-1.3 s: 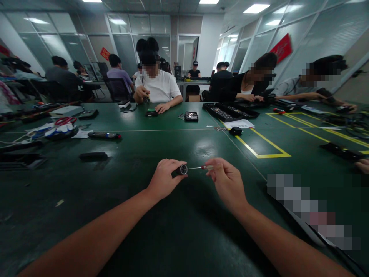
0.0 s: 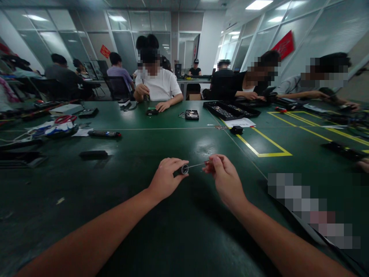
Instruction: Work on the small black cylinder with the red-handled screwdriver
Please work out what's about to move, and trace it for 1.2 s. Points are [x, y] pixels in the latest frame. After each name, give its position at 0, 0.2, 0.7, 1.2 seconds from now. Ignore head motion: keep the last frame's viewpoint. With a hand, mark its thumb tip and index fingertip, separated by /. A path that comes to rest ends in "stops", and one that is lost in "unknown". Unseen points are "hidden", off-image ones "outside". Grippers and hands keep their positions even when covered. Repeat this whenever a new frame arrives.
red-handled screwdriver: [206, 162] [208, 161] [215, 157] [216, 155]
small black cylinder: [182, 170] [179, 167] [185, 172] [210, 188]
small round insert: [185, 169] [188, 177] [188, 177] hidden
left hand: [186, 173]/[188, 161] [182, 170]/[186, 159] [188, 176]/[193, 167] [213, 193]/[215, 186]
right hand: [212, 155]/[209, 159] [213, 153]/[212, 159] [221, 150]/[218, 154] [225, 149]/[221, 152]

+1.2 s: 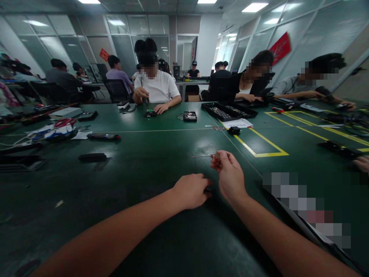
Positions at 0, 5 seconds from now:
red-handled screwdriver: [213, 156] [205, 161]
right hand: [220, 150]/[217, 154] [212, 151]/[208, 157]

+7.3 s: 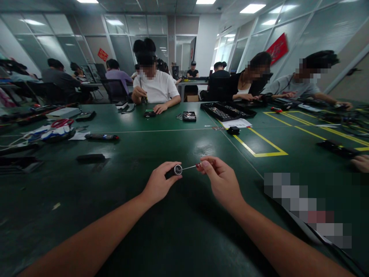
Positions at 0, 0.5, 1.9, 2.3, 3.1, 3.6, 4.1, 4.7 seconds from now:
right hand: [202, 161]/[200, 160] [201, 163]/[198, 162] [203, 166]/[198, 167] [204, 165]/[200, 162] [201, 165]/[198, 168] [205, 160]/[202, 163] [207, 158]/[204, 162] [206, 160]/[200, 164]

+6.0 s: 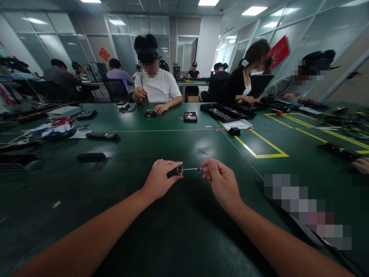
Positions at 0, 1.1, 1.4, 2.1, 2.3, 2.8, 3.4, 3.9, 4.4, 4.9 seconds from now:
red-handled screwdriver: [200, 168] [201, 165] [201, 166] [202, 167] [206, 163] [200, 165] [199, 169] [199, 169] [203, 164] [201, 166]
right hand: [208, 159]/[201, 165] [209, 158]/[205, 162] [207, 160]/[203, 163] [208, 159]/[203, 163] [211, 154]/[209, 160] [207, 160]/[202, 163] [204, 167]/[202, 165] [205, 166]/[200, 164] [211, 156]/[207, 161] [208, 160]/[204, 162]

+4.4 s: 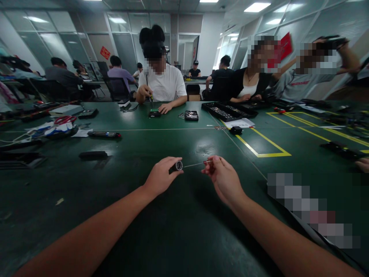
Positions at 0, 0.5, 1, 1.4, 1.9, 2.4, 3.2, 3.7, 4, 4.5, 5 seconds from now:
small round insert: hidden hidden hidden hidden hidden hidden [181, 167] [182, 169] [182, 169] [182, 169] [189, 165]
right hand: [213, 154]/[209, 159] [211, 157]/[206, 160] [210, 159]/[202, 165] [209, 161]/[202, 164] [206, 162]/[201, 162] [209, 161]/[204, 159] [212, 154]/[208, 158] [207, 161]/[203, 162] [206, 161]/[202, 163] [208, 160]/[205, 161] [212, 158]/[208, 158]

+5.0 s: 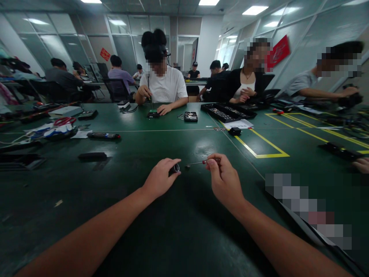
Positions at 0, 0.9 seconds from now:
small black cylinder: [174, 168] [175, 160]
left hand: [178, 173]/[181, 161] [179, 161]/[180, 162]

